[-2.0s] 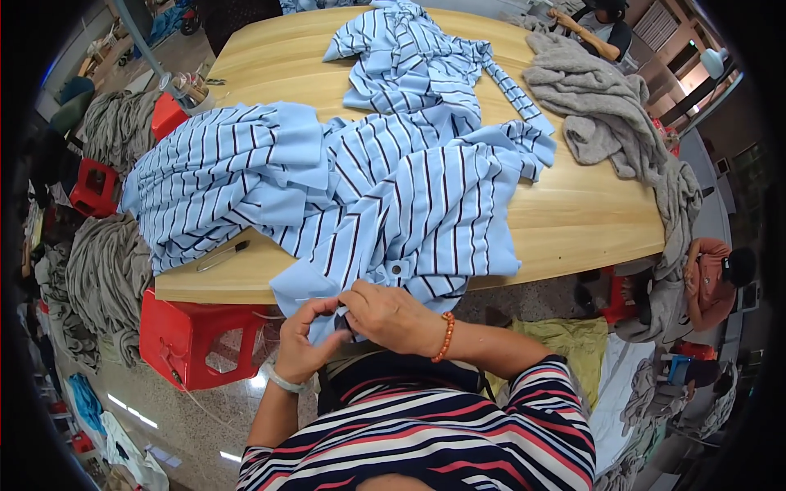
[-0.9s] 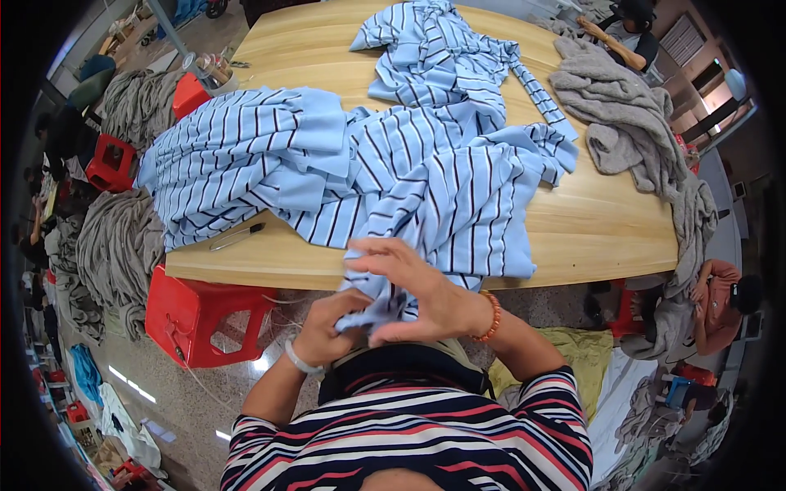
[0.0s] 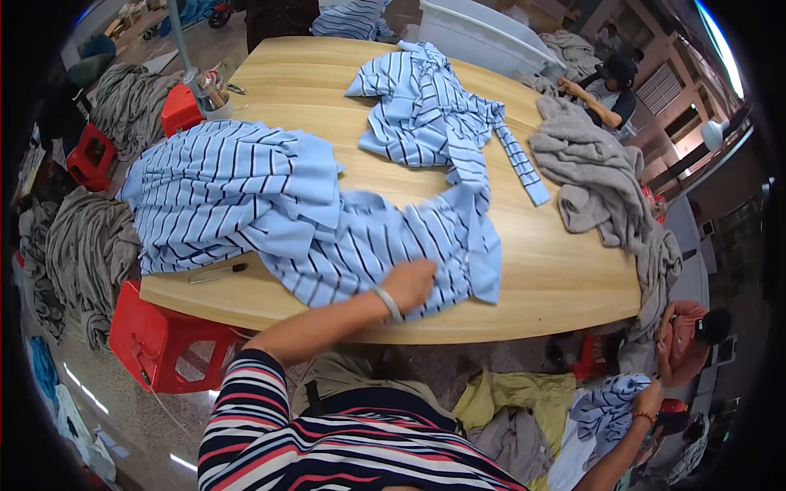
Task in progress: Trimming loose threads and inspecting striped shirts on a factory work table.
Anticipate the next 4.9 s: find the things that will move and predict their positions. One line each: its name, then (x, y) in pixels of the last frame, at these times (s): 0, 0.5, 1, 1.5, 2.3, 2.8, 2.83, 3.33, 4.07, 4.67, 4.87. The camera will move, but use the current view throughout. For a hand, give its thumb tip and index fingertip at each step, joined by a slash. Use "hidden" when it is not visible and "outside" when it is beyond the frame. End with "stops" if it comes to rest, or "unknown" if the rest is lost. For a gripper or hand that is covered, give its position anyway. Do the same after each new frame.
light blue striped shirt: (610, 405) (603, 275) (589, 360) outside hidden hidden hidden hidden (334, 66) stops
light blue striped shirt: (393, 252) (405, 273) (422, 286) (429, 286) (403, 290) (409, 278) (406, 279) (406, 279) (406, 279) (413, 259) (411, 262)
metal wire loop tool with black handle: (219, 274) (219, 274) (219, 274) (219, 274) (219, 274) (219, 274) (219, 274) (219, 274) (374, 349) (453, 314) (445, 313)
left hand: (431, 283)/(429, 277) (384, 258)/(384, 229) (409, 297)/(411, 262) (411, 304)/(413, 269) (332, 261)/(337, 246) (301, 295)/(311, 271) (308, 307)/(316, 283) (254, 291)/(246, 279) (372, 362)/(381, 348) (418, 285)/(419, 285) (417, 284)/(417, 285)
right hand: (648, 389)/(648, 385) (651, 288)/(652, 274) (645, 336)/(646, 329) outside (488, 237)/(479, 227) (534, 279)/(526, 268) (527, 278)/(520, 265) (485, 264)/(480, 245) (381, 362)/(373, 327) (463, 328)/(462, 310) (456, 322)/(457, 303)

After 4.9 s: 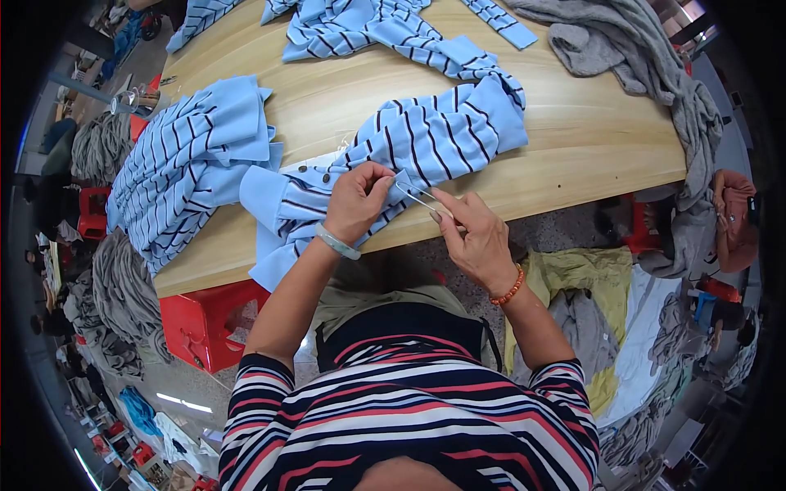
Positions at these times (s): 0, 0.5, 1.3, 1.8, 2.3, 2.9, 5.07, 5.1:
light blue striped shirt: (395, 157) (397, 158) (388, 163) (382, 162) (382, 162) (374, 163) stops
metal wire loop tool with black handle: (430, 206) (424, 208) (443, 222) (416, 236) (392, 228) (423, 227) (356, 247) (353, 245)
left hand: (390, 180)/(393, 182) (389, 189)/(393, 185) (386, 199)/(387, 193) (355, 215)/(356, 213) (353, 215)/(355, 211) (337, 207)/(339, 203) (297, 239)/(299, 234) (297, 237)/(300, 233)
right hand: (444, 214)/(439, 190) (430, 217)/(425, 197) (459, 237)/(455, 219) (430, 252)/(426, 229) (397, 241)/(388, 219) (440, 243)/(432, 223) (374, 263)/(362, 241) (369, 262)/(358, 240)

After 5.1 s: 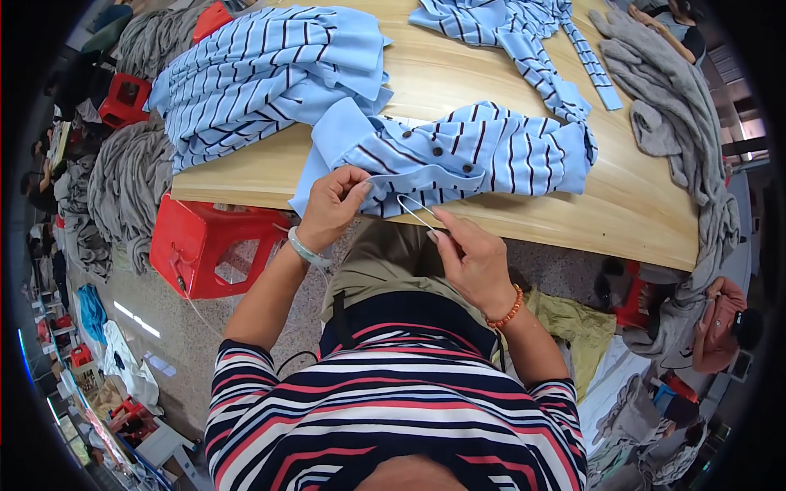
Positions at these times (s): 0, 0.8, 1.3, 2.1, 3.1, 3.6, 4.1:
light blue striped shirt: (448, 153) (448, 157) (450, 156) (447, 160) (444, 155) (439, 163) (466, 155)
metal wire loop tool with black handle: (424, 215) (401, 205) (395, 208) (400, 228) (369, 204) (413, 228) hidden
left hand: (366, 187)/(370, 184) (375, 195)/(378, 188) (370, 198)/(376, 190) (346, 199)/(354, 199) (358, 214)/(348, 197) (349, 206)/(357, 182) (338, 211)/(337, 213)
right hand: (437, 236)/(437, 211) (410, 221)/(408, 202) (404, 218)/(402, 201) (417, 245)/(414, 220) (382, 212)/(376, 191) (421, 238)/(414, 216) (286, 153)/(282, 148)

